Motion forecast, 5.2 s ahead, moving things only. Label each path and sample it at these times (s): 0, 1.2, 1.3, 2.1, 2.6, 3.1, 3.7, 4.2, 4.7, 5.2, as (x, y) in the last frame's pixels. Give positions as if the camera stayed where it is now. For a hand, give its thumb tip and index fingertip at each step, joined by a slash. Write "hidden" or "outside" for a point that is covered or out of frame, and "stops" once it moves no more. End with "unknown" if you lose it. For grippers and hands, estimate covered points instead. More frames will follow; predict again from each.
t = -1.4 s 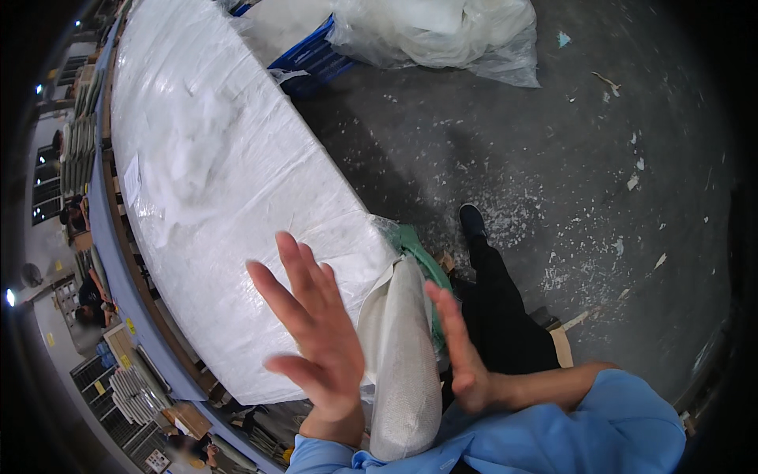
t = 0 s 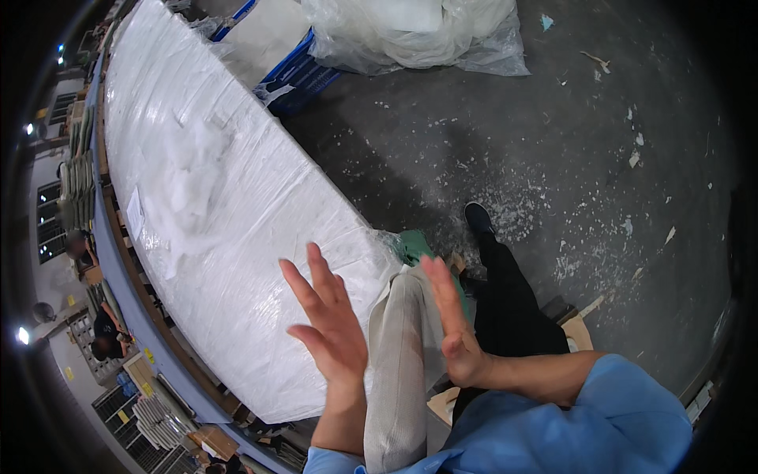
light gray fabric cushion: (397, 370) (407, 367) (415, 368) (412, 368) (403, 370) (394, 371) (410, 373) (411, 401) outside outside
left hand: (280, 333)/(285, 258) (352, 286)/(364, 252) (354, 288)/(358, 253) (340, 293)/(340, 251) (343, 297)/(336, 261) (340, 305)/(340, 275) (374, 344)/(381, 326) (397, 412)/(401, 369) outside outside
right hand: (455, 349)/(436, 260) (395, 284)/(389, 231) (400, 278)/(396, 224) (401, 304)/(391, 242) (390, 296)/(377, 236) (395, 302)/(375, 254) (411, 271)/(403, 265) (431, 258)/(407, 266) (451, 334)/(417, 307) outside

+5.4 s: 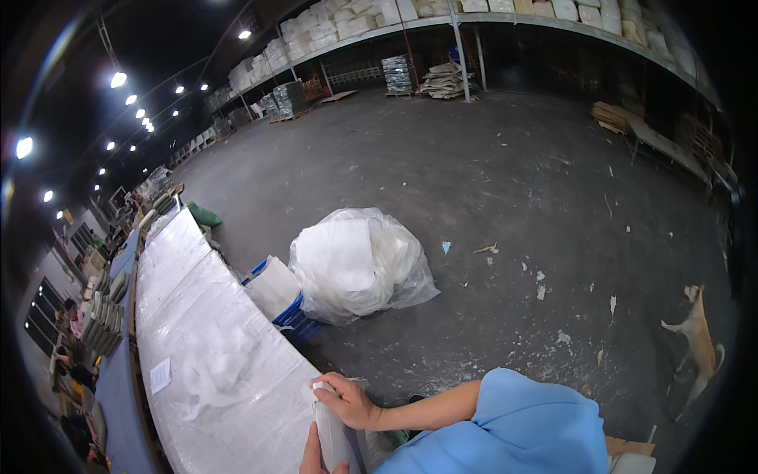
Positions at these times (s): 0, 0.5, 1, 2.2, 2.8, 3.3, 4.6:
light gray fabric cushion: (336, 441) (339, 417) (311, 430) (321, 440) (341, 437) (345, 429) (354, 413)
left hand: (347, 465)/(314, 427) (329, 438)/(312, 413) (326, 423)/(295, 408) (338, 407)/(322, 400) (375, 405)/(358, 404) (380, 408)/(363, 408) (330, 384)/(336, 372)
right hand: (316, 391)/(313, 383) (318, 374)/(305, 353) (336, 391)/(298, 376) (342, 388)/(328, 383) (379, 387)/(364, 382) (389, 390)/(365, 390) (383, 395)/(379, 396)

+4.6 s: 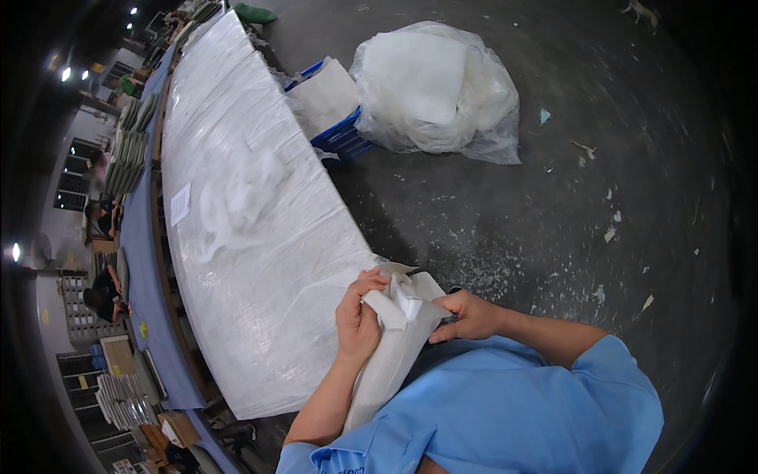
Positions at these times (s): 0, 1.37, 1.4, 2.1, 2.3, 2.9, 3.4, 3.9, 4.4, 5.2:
light gray fabric cushion: (388, 353) (386, 346) (388, 344) (389, 372) (390, 368) (391, 369) (336, 353) (320, 350) (315, 376) (286, 375)
left hand: (369, 298)/(383, 288) (375, 270)/(380, 283) (376, 270)/(381, 283) (377, 388)/(380, 368) (385, 387)/(389, 368) (328, 448)/(341, 422) (250, 387)/(251, 364) (300, 376)/(293, 349) (296, 388)/(276, 368) (269, 384)/(257, 359)
right hand: (432, 339)/(424, 329) (426, 320)/(429, 321) (427, 319)/(431, 319) (367, 335)/(368, 305) (397, 380)/(410, 358) (388, 333)/(389, 319) (277, 353)/(283, 347) (279, 323)/(281, 322) (285, 345)/(281, 332) (271, 365)/(268, 336)

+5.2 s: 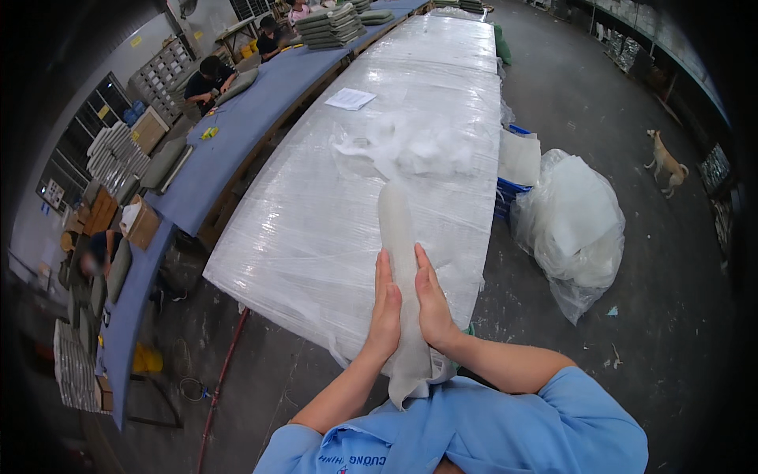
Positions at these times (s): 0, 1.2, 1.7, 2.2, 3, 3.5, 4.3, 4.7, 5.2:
light gray fabric cushion: (404, 290) (387, 298) (384, 302) (386, 298) (394, 296) (406, 294) (398, 296) (405, 291) (406, 288)
left hand: (395, 282)/(380, 254) (359, 324)/(368, 290) (350, 321)/(359, 287) (383, 322)/(372, 282) (361, 281)/(372, 259) (392, 283)/(381, 251) (355, 253)/(366, 237) (372, 245)/(372, 229) (419, 244)/(392, 219)
right hand: (419, 270)/(416, 250) (389, 324)/(403, 275) (405, 319)/(404, 281) (403, 325)/(403, 282) (410, 270)/(404, 247) (414, 289)/(411, 255) (410, 237)/(401, 221) (414, 243)/(412, 219) (414, 255)/(413, 223)

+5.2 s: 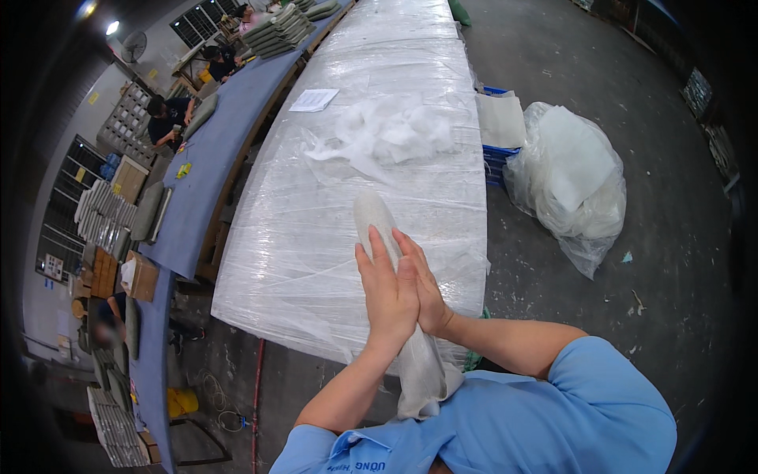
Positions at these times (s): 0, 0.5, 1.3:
left hand: (403, 257)/(371, 231) (362, 287)/(365, 260) (367, 300)/(366, 275)
right hand: (402, 267)/(395, 230) (405, 265)/(399, 239) (408, 280)/(401, 246)

